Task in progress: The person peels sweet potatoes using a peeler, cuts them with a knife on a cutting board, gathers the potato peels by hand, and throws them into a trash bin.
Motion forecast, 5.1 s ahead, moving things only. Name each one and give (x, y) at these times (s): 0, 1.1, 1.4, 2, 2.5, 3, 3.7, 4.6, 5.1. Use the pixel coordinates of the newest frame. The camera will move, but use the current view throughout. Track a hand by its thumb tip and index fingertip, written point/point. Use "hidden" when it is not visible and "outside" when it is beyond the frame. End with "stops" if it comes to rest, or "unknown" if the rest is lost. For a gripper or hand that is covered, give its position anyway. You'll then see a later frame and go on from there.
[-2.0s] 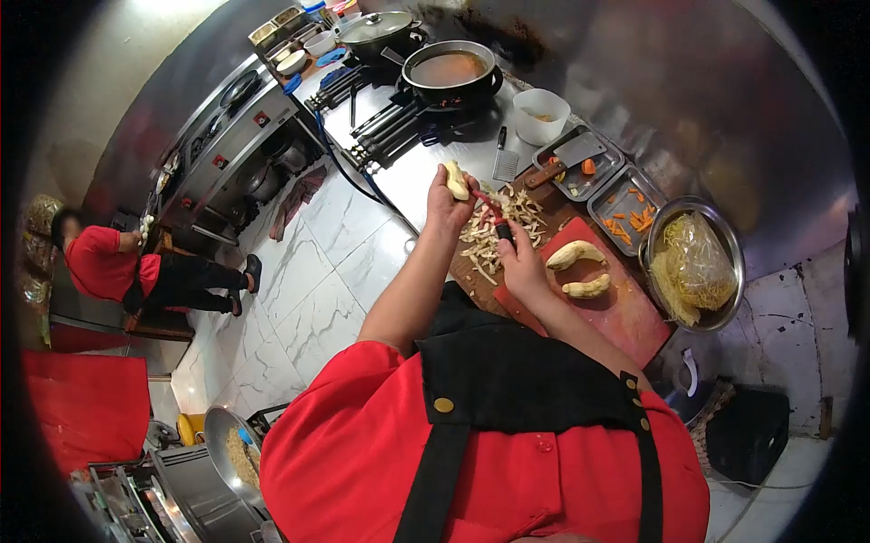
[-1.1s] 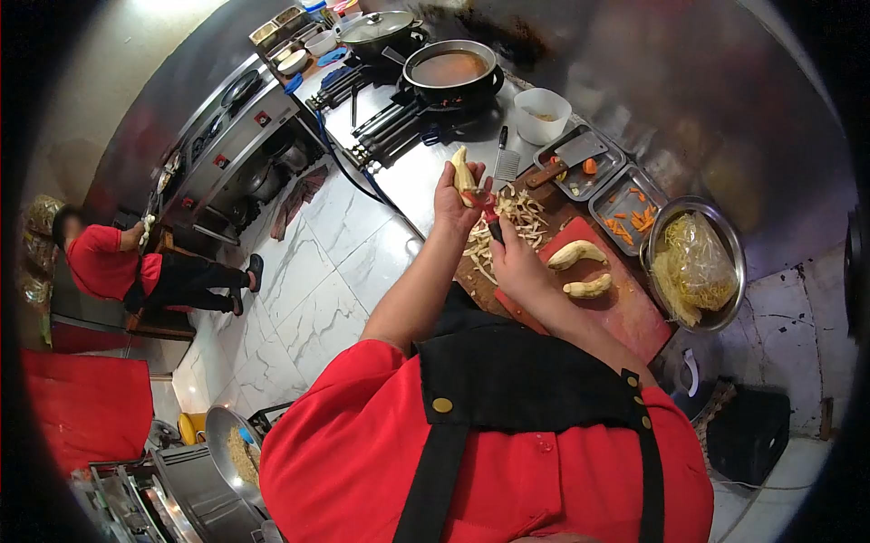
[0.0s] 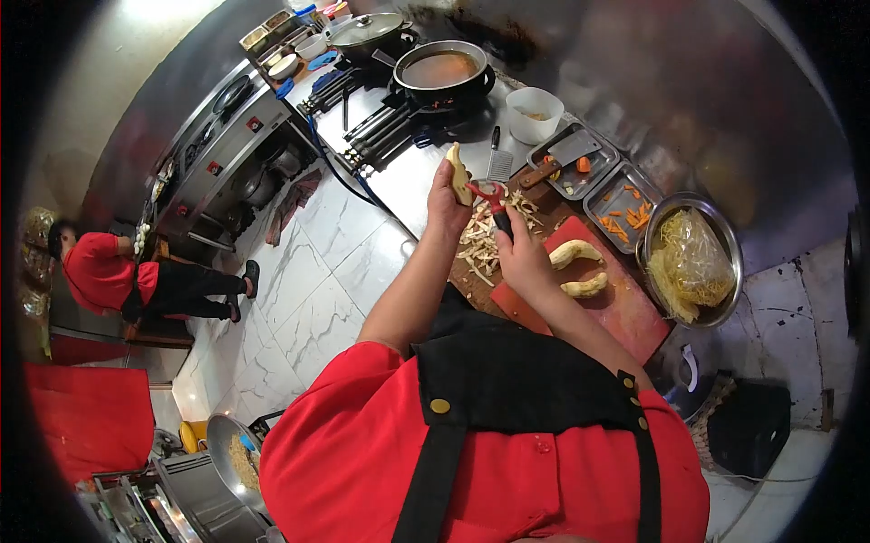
peeled sweet potato, tapered: (459, 175) (443, 178) (444, 175) (454, 174) (439, 210) (442, 230) (457, 258) (461, 240) (466, 239)
red and black peeler: (498, 210) (487, 221) (476, 225) (484, 225) (512, 245) (529, 206) (496, 207) (512, 196) (533, 190)
left hand: (444, 163)/(456, 155) (419, 172)/(441, 164) (421, 160)/(439, 158) (427, 161)/(449, 159) (430, 200)/(446, 198) (451, 245)/(452, 220) (472, 274)/(473, 253) (472, 258)/(474, 240) (474, 260)/(478, 246)
right hand: (501, 234)/(509, 212) (490, 241)/(495, 220) (481, 247)/(490, 219) (489, 245)/(499, 219) (515, 261)/(520, 242) (534, 208)/(553, 184) (498, 163)/(506, 168) (515, 158)/(526, 163) (528, 155)/(535, 162)

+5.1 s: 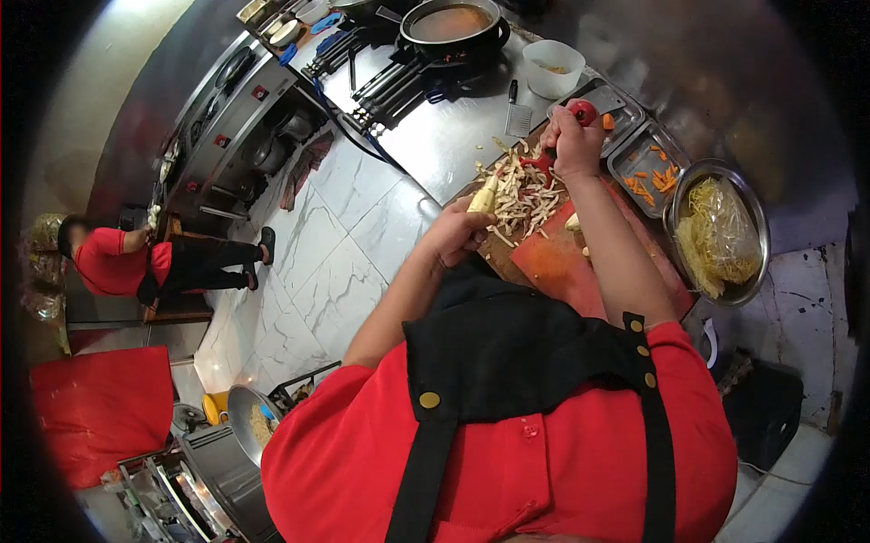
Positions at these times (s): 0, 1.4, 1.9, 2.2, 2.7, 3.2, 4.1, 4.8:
peeled sweet potato, tapered: (483, 198) (485, 195) (486, 193) (482, 196) (487, 202) (485, 202) (476, 193) (506, 232)
red and black peeler: (555, 147) (529, 154) (530, 148) (534, 153) (523, 156) (519, 155) (531, 142) (576, 178)
left hand: (492, 222)/(496, 206) (493, 207)/(499, 192) (486, 201)/(500, 196) (480, 204)/(494, 201) (491, 209)/(504, 197) (497, 219)/(502, 197) (489, 216)/(491, 194) (502, 252)/(508, 243)
right hand: (549, 109)/(557, 116) (530, 108)/(541, 113) (530, 109)/(543, 108) (533, 116)/(548, 119) (536, 101)/(551, 106) (513, 107)/(526, 109) (530, 93)/(543, 97) (598, 183)/(599, 190)

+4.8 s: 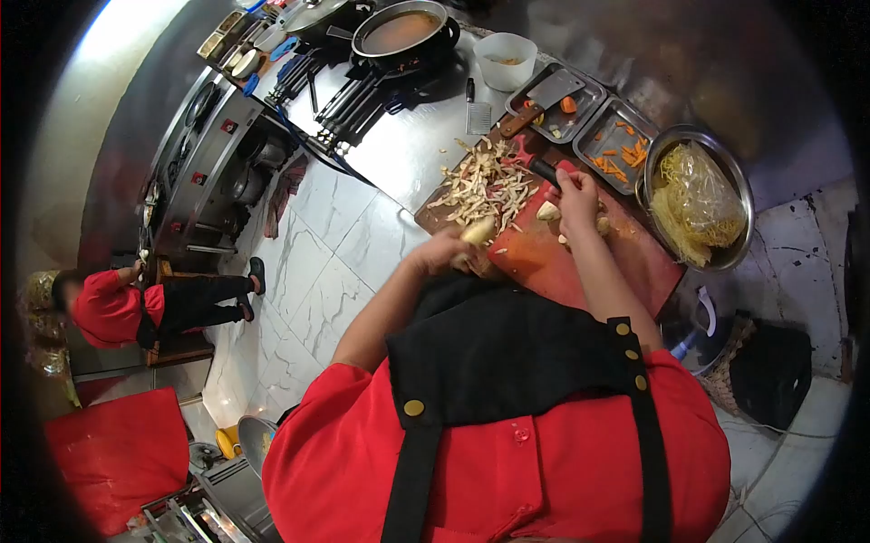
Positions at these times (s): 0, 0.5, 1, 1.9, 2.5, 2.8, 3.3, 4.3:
peeled sweet potato, tapered: (477, 232) (500, 219) (462, 251) (527, 222) (552, 231) stops
red and black peeler: (540, 167) (586, 203) (580, 230) (630, 260) (633, 279) (633, 278) (631, 278) (631, 288)
pile of sweet potato peels: (485, 186) (485, 186) (485, 186) (485, 186) (485, 186) (537, 179) (514, 177) (489, 186)
left hand: (475, 252)/(481, 242) (504, 225)/(514, 223) (464, 254)/(476, 254) (524, 234)/(521, 216) (502, 249)/(511, 230) (499, 219)/(502, 194) (493, 213)/(504, 202) (528, 134)/(526, 110)
right hand: (562, 169)/(565, 175) (589, 223)/(580, 211) (582, 257)/(572, 241) (608, 277)/(625, 266) (616, 291)/(638, 282) (616, 291)/(635, 284) (618, 291)/(635, 286) (524, 407)/(540, 410)

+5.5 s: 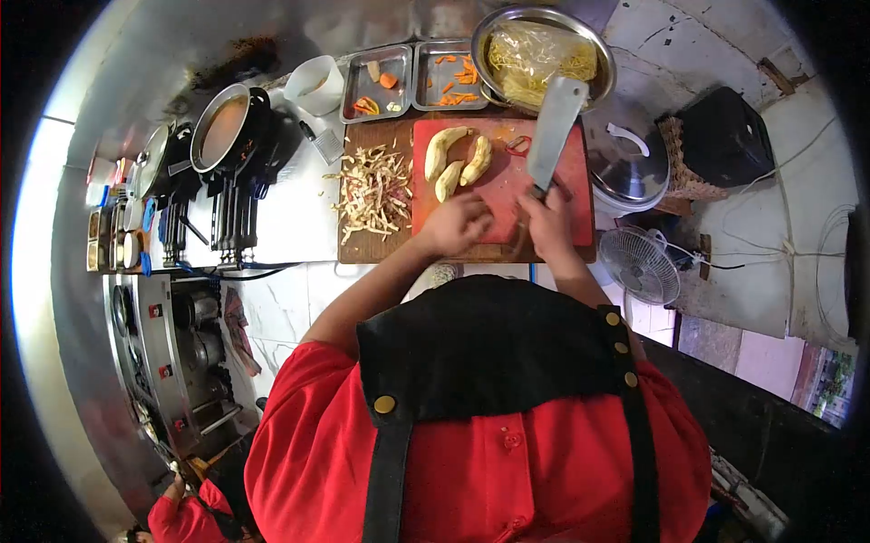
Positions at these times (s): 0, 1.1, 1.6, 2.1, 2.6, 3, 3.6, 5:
peeled sweet potato, tapered: (449, 181) (463, 149) (484, 154) stops
peeled sweet potato, large and curved: (440, 147) (418, 175) (465, 189) (454, 192) stops
peeled sweet potato, short: (477, 160) (494, 159) (506, 154) stops
cleaver with wooden handle: (553, 133) (484, 184) (509, 194) (506, 200) (501, 202) (500, 204) (497, 199) (493, 189)
left hand: (486, 224)/(490, 211) (417, 193)/(404, 195) (453, 214)/(443, 185) (417, 246)/(411, 222) (407, 233)/(403, 202) (349, 207)/(349, 198) (366, 170)/(350, 154) (407, 141)/(408, 125)
right hand: (523, 192)/(524, 186) (501, 216)/(509, 212) (531, 231)/(537, 226) (529, 238)/(533, 229) (528, 239)/(533, 229) (527, 240)/(532, 230) (528, 242)/(532, 230) (521, 236)/(526, 225)

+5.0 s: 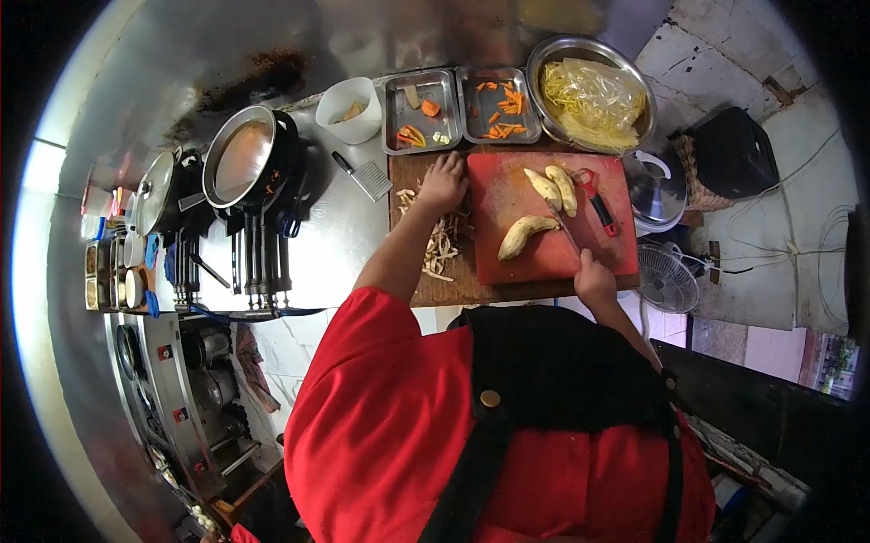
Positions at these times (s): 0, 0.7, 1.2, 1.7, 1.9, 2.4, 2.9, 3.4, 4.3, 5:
cleaver with wooden handle: (565, 231) (598, 202) (524, 165) (506, 157) (506, 157) (506, 157) (506, 157) (506, 157) hidden hidden
pile of sweet potato peels: (438, 233) (437, 221) (428, 229) (422, 221) (418, 224) (424, 232) (437, 205) (469, 182) (491, 174) (524, 193)
left hand: (464, 177)/(462, 158) (440, 221)/(438, 207) (415, 281)/(378, 265) (429, 256)/(398, 243) (404, 255)/(376, 242) (418, 264)/(411, 253) (434, 259)/(391, 240) (454, 225)/(453, 198) (464, 260)/(436, 223) (463, 287)/(463, 268)
right hand: (582, 270)/(586, 260) (610, 245)/(615, 230) (562, 181)/(556, 166) (447, 251)/(428, 209) (424, 259)/(401, 210) (425, 246)/(416, 238) (431, 202)/(433, 194) (460, 176)/(458, 170) (485, 174)/(483, 159) (523, 187)/(513, 167)

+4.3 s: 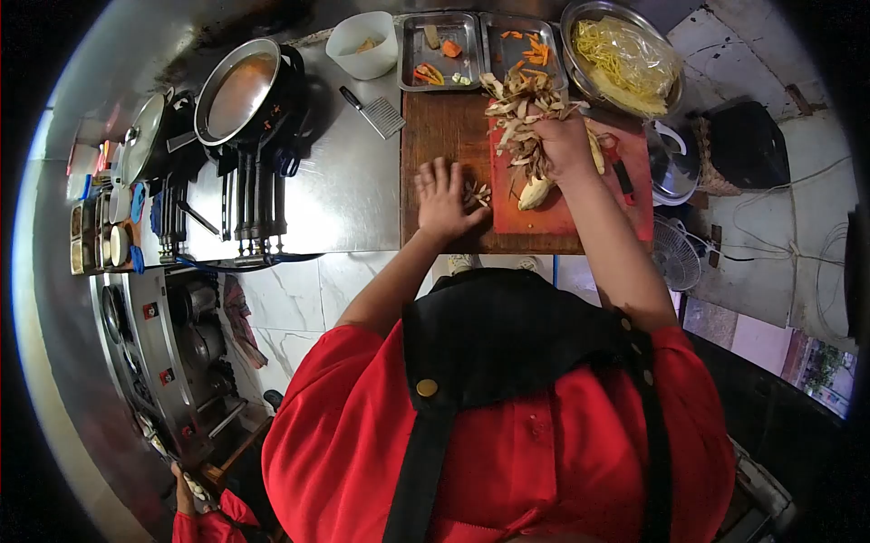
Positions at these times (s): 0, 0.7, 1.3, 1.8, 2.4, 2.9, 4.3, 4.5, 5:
pile of sweet potato peels: (527, 113) (565, 136) (527, 165) (441, 179) (244, 343) (254, 507) outside outside outside
left hand: (481, 206)/(453, 164) (476, 235)/(477, 215) (488, 234)/(476, 237) (437, 202)/(444, 214) (328, 442)/(345, 450) (369, 509)/(378, 509) outside outside outside
right hand: (525, 110)/(524, 95) (570, 127)/(559, 105) (524, 148)/(498, 158) (426, 164)/(404, 179) (225, 363)/(223, 367) (247, 521)/(257, 523) outside outside outside

